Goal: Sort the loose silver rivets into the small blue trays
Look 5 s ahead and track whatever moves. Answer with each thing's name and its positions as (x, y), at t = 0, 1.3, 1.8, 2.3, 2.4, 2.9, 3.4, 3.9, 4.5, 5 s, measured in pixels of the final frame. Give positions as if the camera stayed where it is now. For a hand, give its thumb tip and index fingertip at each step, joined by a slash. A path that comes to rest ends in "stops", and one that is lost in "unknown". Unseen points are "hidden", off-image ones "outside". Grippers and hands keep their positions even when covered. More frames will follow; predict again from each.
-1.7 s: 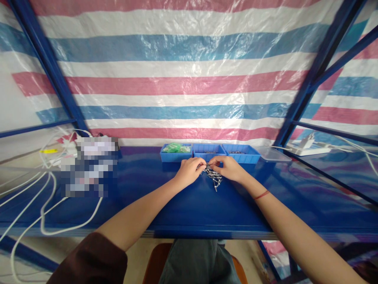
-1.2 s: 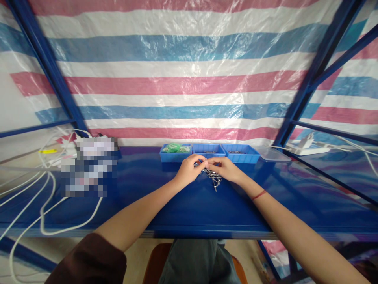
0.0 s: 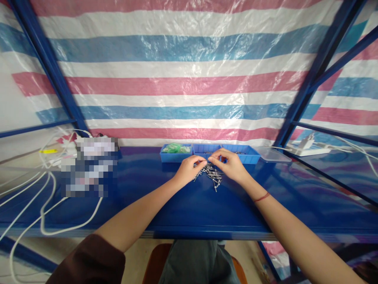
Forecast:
silver rivet: hidden (204, 169) (205, 163) (205, 159) (206, 159) (239, 142) hidden hidden hidden hidden
left hand: (206, 163)/(207, 162) (203, 168)/(203, 170) (205, 162)/(206, 162) (202, 160)/(203, 159) (202, 160)/(203, 160) (200, 172)/(193, 170) (201, 176)/(198, 172) (208, 176)/(209, 168) (206, 164)/(208, 166) (205, 161)/(204, 160)
right hand: (211, 157)/(212, 159) (204, 171)/(204, 173) (204, 166)/(203, 168) (208, 159)/(207, 159) (207, 159)/(206, 159) (233, 144)/(234, 143) (211, 175)/(212, 170) (215, 167)/(212, 169) (208, 161)/(207, 160) (209, 159)/(206, 159)

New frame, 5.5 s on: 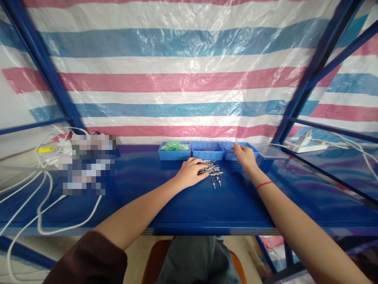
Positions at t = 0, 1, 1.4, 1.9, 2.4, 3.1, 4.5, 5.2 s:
silver rivet: hidden (207, 158) (205, 157) (233, 143) hidden hidden hidden hidden
silver rivet: hidden hidden hidden hidden hidden (195, 155) (204, 156) (238, 141)
left hand: (209, 173)/(210, 168) (204, 160)/(205, 162) (204, 160)/(204, 159) (204, 171)/(204, 168) (198, 169)/(198, 173) (193, 154)/(199, 153) (201, 155)/(202, 154) (207, 174)/(207, 163)
right hand: (229, 144)/(227, 151) (208, 156)/(208, 158) (207, 158)/(206, 157) (234, 142)/(229, 147) (205, 164)/(206, 170) (196, 177)/(197, 178) (205, 156)/(205, 157) (233, 145)/(236, 144)

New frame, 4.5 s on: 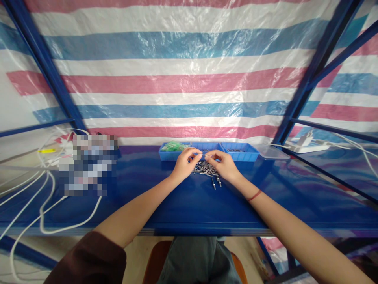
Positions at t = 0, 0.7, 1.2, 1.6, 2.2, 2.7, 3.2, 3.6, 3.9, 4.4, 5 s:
silver rivet: (204, 156) (237, 142) hidden hidden hidden hidden hidden hidden hidden hidden hidden
silver rivet: hidden hidden hidden hidden (210, 156) (206, 156) (207, 155) (228, 147) hidden hidden hidden
left hand: (201, 156)/(201, 154) (207, 174)/(207, 164) (206, 173)/(209, 163) (208, 171)/(211, 165) (208, 162)/(207, 158) (204, 156)/(205, 156) (203, 156)/(204, 157) (208, 166)/(212, 164) (208, 167)/(211, 163) (209, 166)/(210, 161) (209, 160)/(211, 166)
right hand: (205, 157)/(205, 157) (233, 145)/(236, 145) (215, 182)/(220, 181) (217, 171)/(218, 174) (215, 156)/(216, 158) (208, 158)/(208, 162) (212, 152)/(210, 156) (229, 147)/(229, 152) (219, 168)/(222, 171) (215, 165)/(214, 166) (209, 157)/(207, 158)

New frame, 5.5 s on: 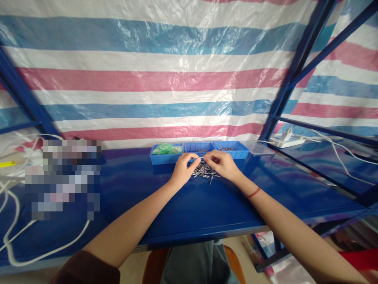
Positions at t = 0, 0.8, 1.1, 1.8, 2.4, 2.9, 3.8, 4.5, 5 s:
silver rivet: hidden hidden (205, 163) (203, 158) (202, 159) (227, 149) hidden hidden hidden
left hand: (199, 160)/(199, 159) (202, 173)/(202, 168) (203, 171)/(203, 164) (199, 158)/(203, 163) (200, 161)/(200, 159) (202, 168)/(202, 164) (206, 173)/(204, 163) (203, 164)/(204, 167) (201, 163)/(201, 163)
right hand: (205, 158)/(203, 159) (209, 171)/(209, 171) (207, 166)/(205, 167) (207, 159)/(204, 157) (204, 159)/(203, 160) (229, 143)/(225, 148) (211, 164)/(209, 165) (205, 159)/(202, 158) (203, 161)/(203, 160)

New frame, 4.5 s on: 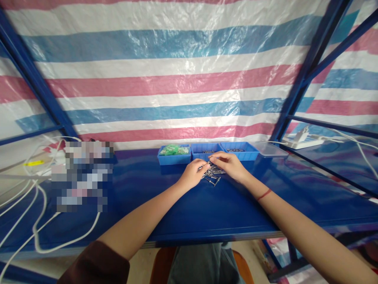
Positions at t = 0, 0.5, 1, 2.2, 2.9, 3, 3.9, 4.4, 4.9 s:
silver rivet: (209, 161) (208, 161) (221, 147) hidden hidden hidden hidden hidden hidden
left hand: (209, 165)/(210, 168) (208, 164)/(207, 164) (208, 165)/(207, 160) (208, 168)/(208, 165) (209, 167)/(208, 168) (208, 166)/(206, 166) (216, 183)/(213, 168) (209, 174)/(209, 167) (208, 166)/(210, 166)
right hand: (211, 159)/(209, 159) (209, 162)/(209, 161) (221, 150)/(221, 155) (212, 164)/(211, 166) (209, 163)/(208, 164) (210, 162)/(208, 163) (219, 162)/(219, 164) (218, 168)/(215, 169) (211, 162)/(210, 157)

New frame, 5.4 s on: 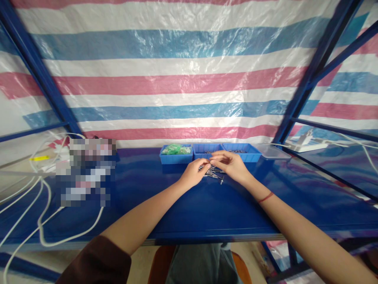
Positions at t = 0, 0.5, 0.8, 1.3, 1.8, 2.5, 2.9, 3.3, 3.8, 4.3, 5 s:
silver rivet: (210, 161) (210, 162) (210, 161) (233, 150) hidden hidden hidden hidden hidden hidden hidden
silver rivet: hidden hidden hidden hidden hidden (208, 164) (209, 161) (209, 159) (210, 157) (239, 143) hidden
left hand: (210, 165)/(212, 165) (211, 166)/(212, 169) (209, 163)/(209, 163) (212, 172)/(211, 162) (208, 173)/(210, 167) (208, 166)/(209, 168) (206, 162)/(208, 162) (207, 159)/(207, 158) (207, 159)/(208, 158) (211, 173)/(211, 168) (208, 167)/(209, 166)
right hand: (212, 163)/(210, 156) (211, 162)/(209, 162) (212, 162)/(210, 162) (235, 145)/(234, 151) (214, 172)/(211, 168) (210, 163)/(210, 165) (210, 160)/(210, 162) (209, 162)/(209, 168) (212, 158)/(211, 159) (238, 143)/(238, 144) (211, 166)/(209, 166)

